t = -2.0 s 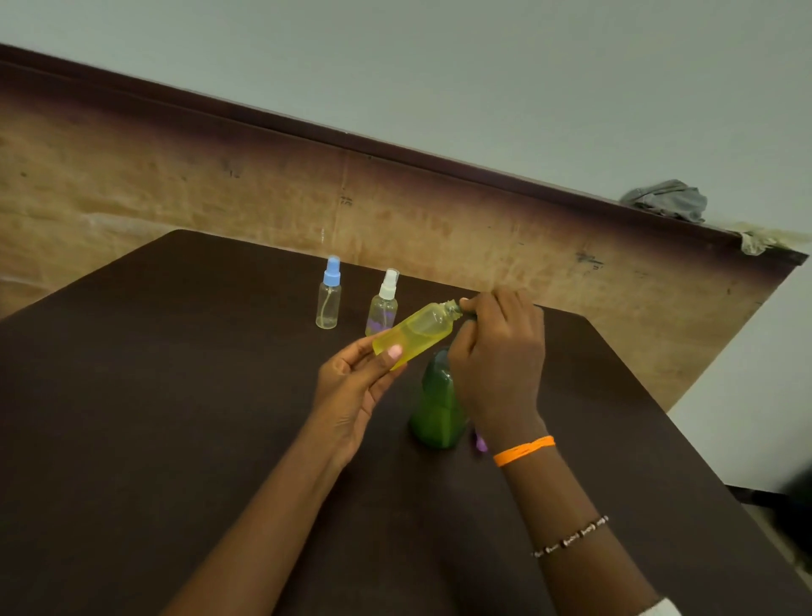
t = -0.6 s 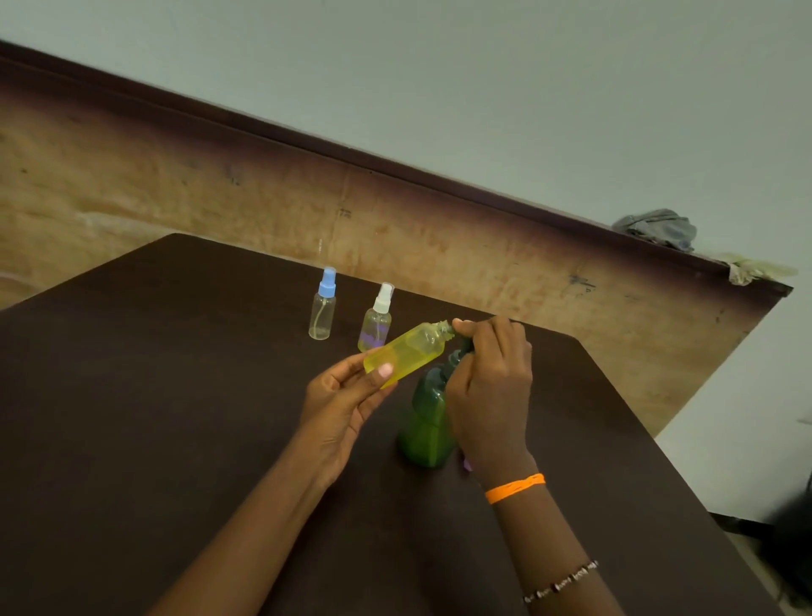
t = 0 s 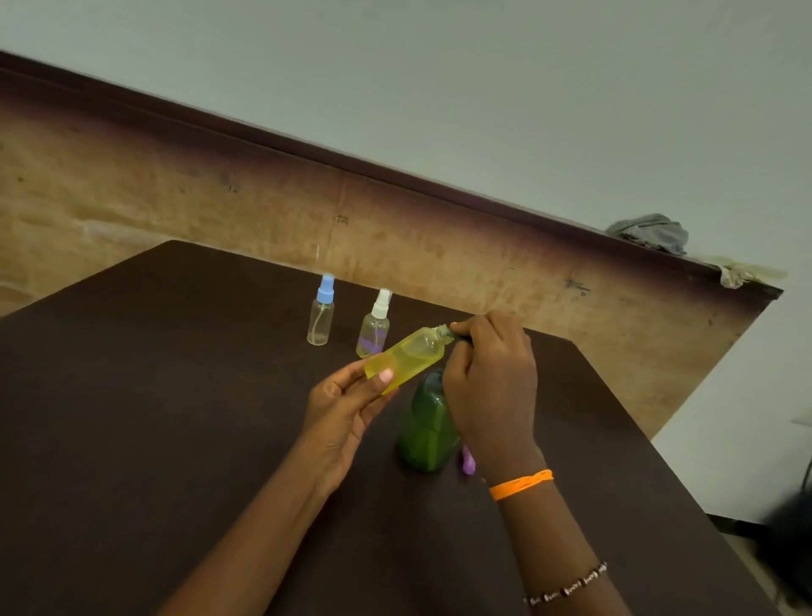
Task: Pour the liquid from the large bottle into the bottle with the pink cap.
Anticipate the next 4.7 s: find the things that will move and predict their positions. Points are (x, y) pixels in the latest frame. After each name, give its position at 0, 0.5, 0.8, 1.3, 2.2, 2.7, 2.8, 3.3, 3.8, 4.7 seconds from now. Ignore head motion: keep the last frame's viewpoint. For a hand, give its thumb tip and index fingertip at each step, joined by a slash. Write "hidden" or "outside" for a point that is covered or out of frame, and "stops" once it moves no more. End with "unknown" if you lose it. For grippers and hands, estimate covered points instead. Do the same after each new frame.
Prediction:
right hand: (471, 338)/(456, 333) (469, 342)/(456, 332) (466, 366)/(454, 330) (466, 357)/(455, 329) (469, 354)/(456, 329) (473, 343)/(458, 333) (470, 345)/(456, 331) (464, 358)/(456, 326) (475, 359)/(461, 334) (468, 381)/(461, 336)

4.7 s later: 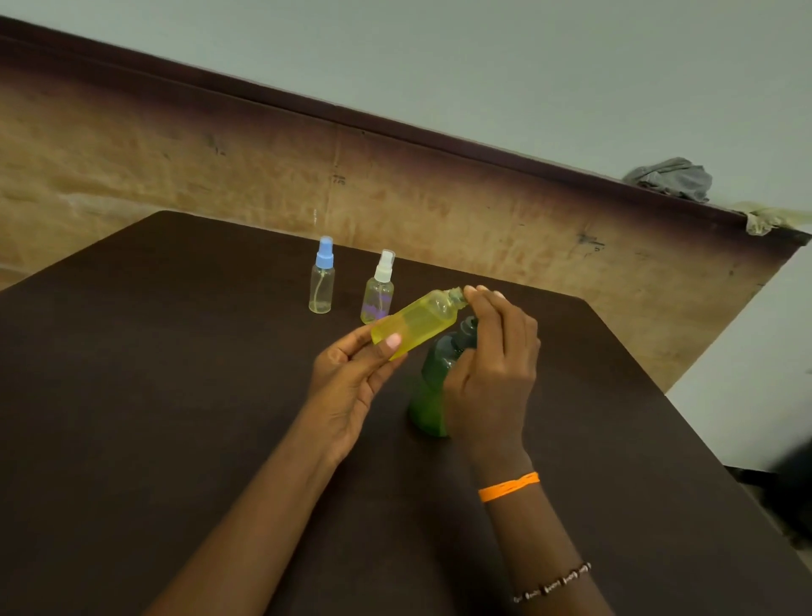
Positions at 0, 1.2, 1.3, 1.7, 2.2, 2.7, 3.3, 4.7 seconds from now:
right hand: (481, 343)/(471, 295) (486, 323)/(465, 294) (486, 319)/(465, 294) (480, 336)/(466, 292) (485, 318)/(467, 295) (486, 315)/(469, 297) (491, 302)/(469, 293) (497, 297)/(472, 287)

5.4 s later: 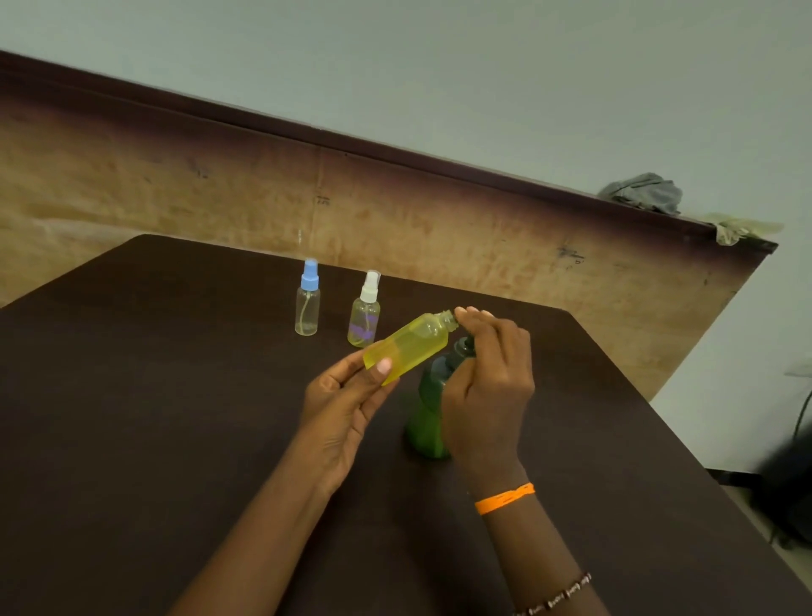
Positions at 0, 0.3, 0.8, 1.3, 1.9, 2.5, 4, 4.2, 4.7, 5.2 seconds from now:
right hand: (480, 352)/(458, 313) (476, 350)/(458, 310) (469, 351)/(452, 311) (480, 334)/(459, 309) (475, 340)/(458, 308) (481, 346)/(461, 313) (478, 329)/(459, 313) (475, 331)/(457, 310) (472, 336)/(454, 314) (479, 342)/(461, 317)

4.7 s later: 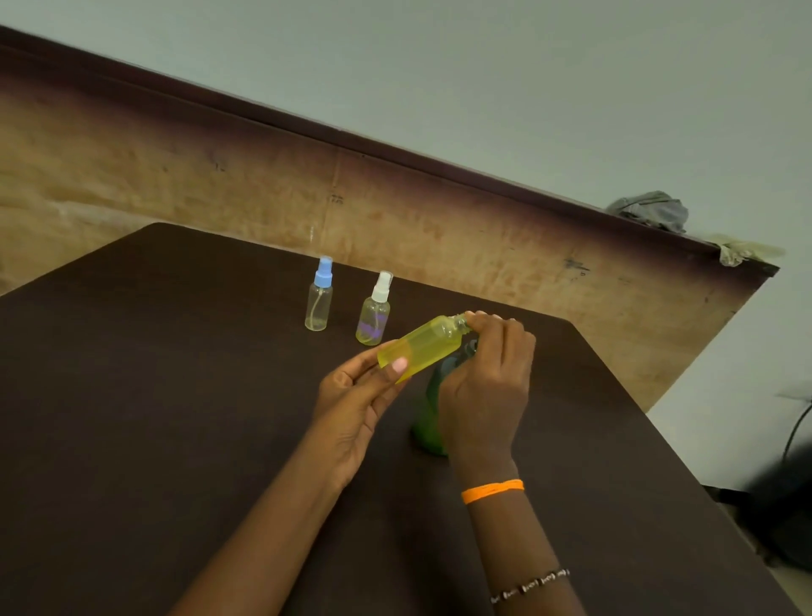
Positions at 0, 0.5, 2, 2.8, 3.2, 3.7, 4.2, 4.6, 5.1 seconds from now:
small yellow bottle: (421, 347) (423, 348) (426, 349) (427, 353) (428, 352) (432, 357) stops
left hand: (403, 362)/(400, 340) (405, 363)/(402, 341) (407, 364)/(407, 345) (408, 365)/(412, 349) (406, 365)/(412, 350) (408, 367)/(418, 355) stops
right hand: (485, 341)/(468, 318) (492, 347)/(474, 321) (498, 338)/(478, 332) (500, 345)/(478, 325) (501, 340)/(478, 324) (502, 348)/(483, 326) (505, 348)/(483, 330) (499, 342)/(483, 329) (499, 346)/(481, 335)

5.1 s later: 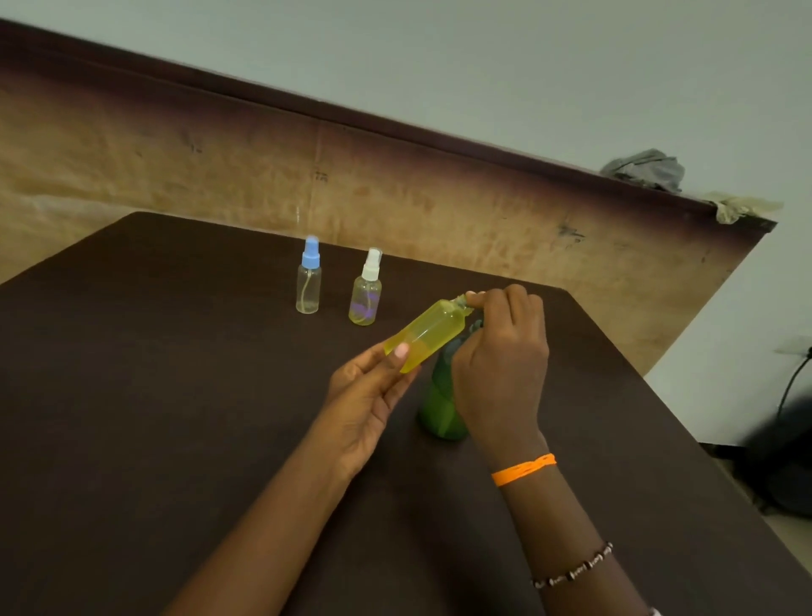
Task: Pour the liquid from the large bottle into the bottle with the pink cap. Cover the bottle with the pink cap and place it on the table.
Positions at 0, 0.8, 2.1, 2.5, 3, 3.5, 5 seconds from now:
small yellow bottle: (428, 334) (425, 331) (406, 324) (411, 328) (411, 325) (411, 324) (408, 318)
pink spray cap: (479, 425) (479, 425) (488, 421) (566, 366) (599, 239) (497, 250) (453, 271)
left hand: (405, 347)/(410, 335) (398, 342)/(412, 336) (378, 332)/(405, 333) (382, 334)/(410, 338) (380, 332)/(407, 335) (379, 329)/(407, 334) (391, 341)/(396, 317)
right hand: (490, 316)/(472, 307) (505, 322)/(484, 286) (478, 427)/(482, 412) (553, 372)/(558, 350) (595, 257)/(581, 227) (509, 257)/(482, 237) (412, 267)/(444, 280)

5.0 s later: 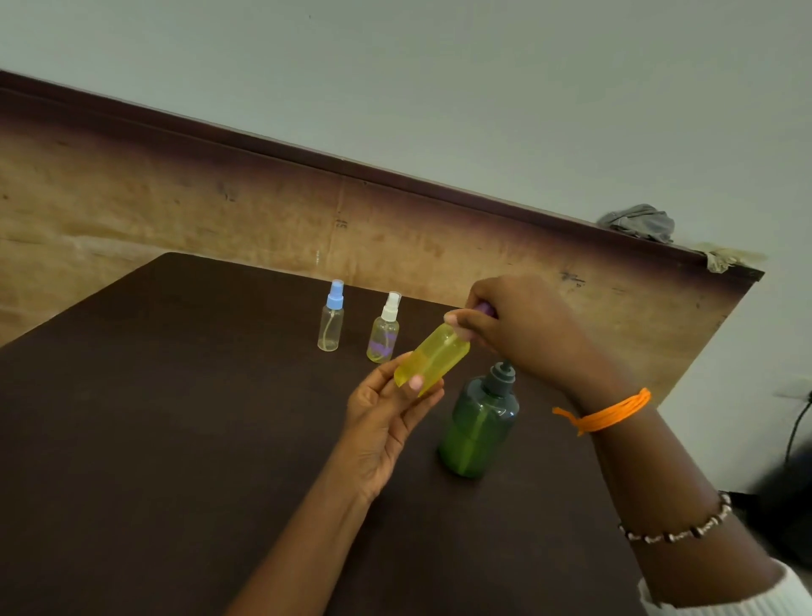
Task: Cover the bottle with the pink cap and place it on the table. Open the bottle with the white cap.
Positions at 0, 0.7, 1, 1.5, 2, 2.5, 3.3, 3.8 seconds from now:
small yellow bottle: (433, 358) (437, 359) (428, 359) (391, 343) (433, 344) (433, 339) (439, 322) (439, 322)
pink spray cap: (477, 318) (452, 291) (440, 299) (420, 305) (444, 322) (445, 314) (441, 305) hidden
left hand: (420, 380)/(421, 357) (426, 365)/(457, 378) (431, 380)/(432, 367) (394, 371)/(384, 340) (380, 357)/(384, 341) (360, 347)/(365, 330) (382, 344)/(368, 316) (397, 351)/(385, 324)
right hand: (440, 313)/(467, 325) (429, 303)/(441, 316) (420, 309)/(434, 324) (376, 347)/(383, 331) (423, 345)/(438, 345) (421, 354)/(448, 336) (357, 306)/(386, 312) (381, 283)/(380, 296)

